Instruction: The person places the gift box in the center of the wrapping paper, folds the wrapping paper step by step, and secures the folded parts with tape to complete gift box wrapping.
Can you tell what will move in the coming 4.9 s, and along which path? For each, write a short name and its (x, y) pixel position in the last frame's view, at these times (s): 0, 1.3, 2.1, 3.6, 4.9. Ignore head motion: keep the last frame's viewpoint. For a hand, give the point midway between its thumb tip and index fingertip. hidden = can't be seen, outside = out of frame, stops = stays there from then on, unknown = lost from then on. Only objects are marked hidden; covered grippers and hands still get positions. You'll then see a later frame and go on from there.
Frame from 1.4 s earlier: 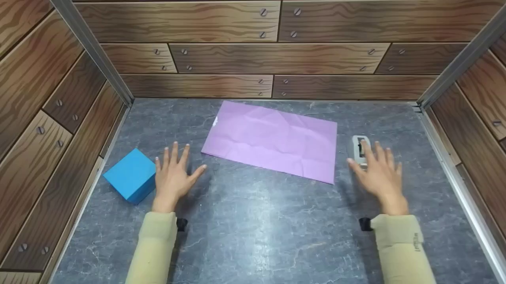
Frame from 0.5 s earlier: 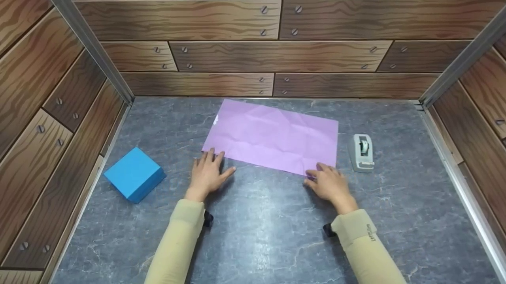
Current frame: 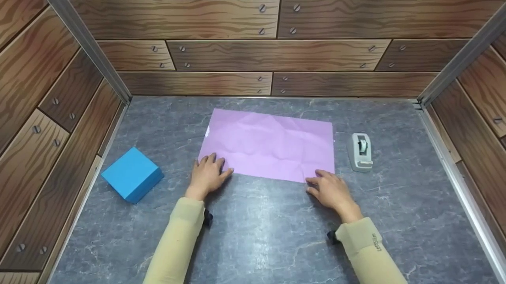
purple wrapping paper sheet: (270, 144) (267, 155) (269, 163) (270, 175) (271, 176)
left hand: (236, 168) (234, 184) (232, 191) (229, 202) (123, 177)
right hand: (313, 186) (334, 181) (339, 185) (335, 197) (270, 177)

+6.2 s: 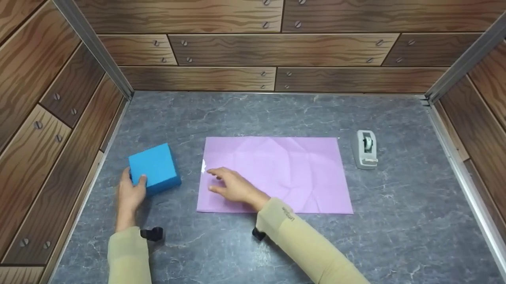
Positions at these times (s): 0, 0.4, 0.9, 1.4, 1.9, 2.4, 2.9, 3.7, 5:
blue gift box: (154, 168) (164, 171) (170, 172) (174, 169) (205, 160) (236, 158) (262, 160) (273, 166) (272, 166)
left hand: (145, 174) (156, 174) (161, 175) (166, 170) (196, 163) (225, 161) (250, 162) (262, 166) (252, 171)
right hand: (217, 182) (208, 190) (201, 190) (205, 181) (235, 163) (264, 159) (289, 162) (299, 168) (306, 169)

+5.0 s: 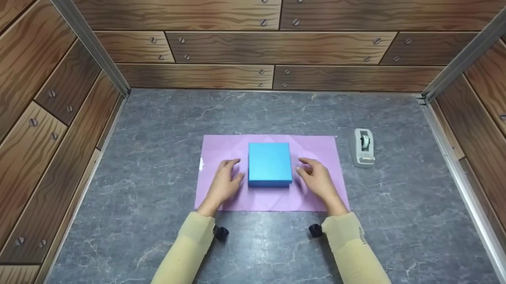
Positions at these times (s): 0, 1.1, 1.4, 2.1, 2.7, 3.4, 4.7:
purple wrapping paper sheet: (270, 171) (267, 163) stops
blue gift box: (270, 164) (266, 156) stops
left hand: (249, 169) (236, 173) (236, 170) (253, 162) (254, 161) (224, 167) (204, 182)
right hand: (303, 167) (305, 172) (304, 170) (292, 160) stops

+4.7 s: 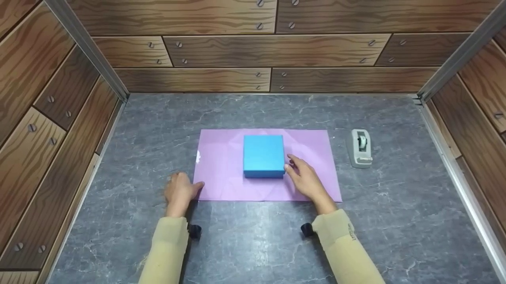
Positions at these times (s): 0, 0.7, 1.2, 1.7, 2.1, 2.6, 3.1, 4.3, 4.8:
purple wrapping paper sheet: (265, 163) (265, 163) (265, 163) (265, 164) (264, 163) (265, 163) (259, 163) (247, 160) (246, 160)
left hand: (203, 185) (203, 184) (203, 183) (215, 178) (238, 174) (256, 176) (255, 176) (262, 160) (262, 163)
right hand: (293, 163) (337, 185) (336, 196) (335, 194) (335, 189) (339, 181) (318, 172) (271, 174) (267, 175)

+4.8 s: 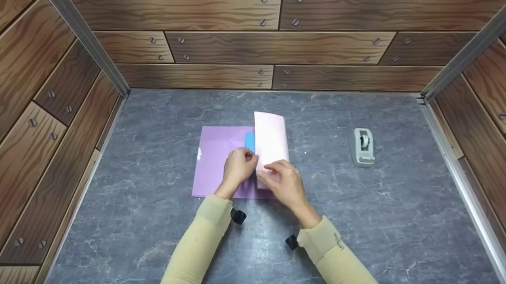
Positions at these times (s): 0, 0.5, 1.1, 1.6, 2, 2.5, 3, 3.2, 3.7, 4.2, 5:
left hand: (263, 161) (260, 162) (258, 155) (259, 155) (259, 155) (259, 155) (259, 155) (258, 155) (250, 159) (210, 174) (207, 185)
right hand: (269, 173) (287, 160) (286, 159) stops

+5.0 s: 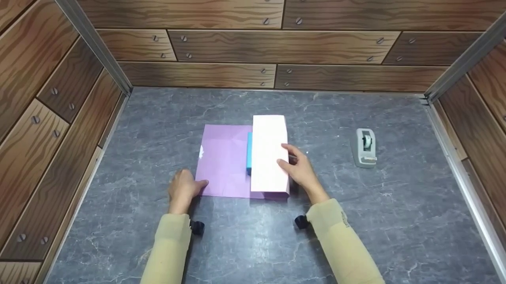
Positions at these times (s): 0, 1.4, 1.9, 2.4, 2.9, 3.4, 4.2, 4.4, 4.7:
purple wrapping paper sheet: (244, 158) (244, 158) (246, 157) (254, 157) (266, 155) stops
left hand: (208, 183) (209, 183) (213, 171) (232, 166) (256, 165) (273, 169) (261, 164) (261, 162) (262, 160)

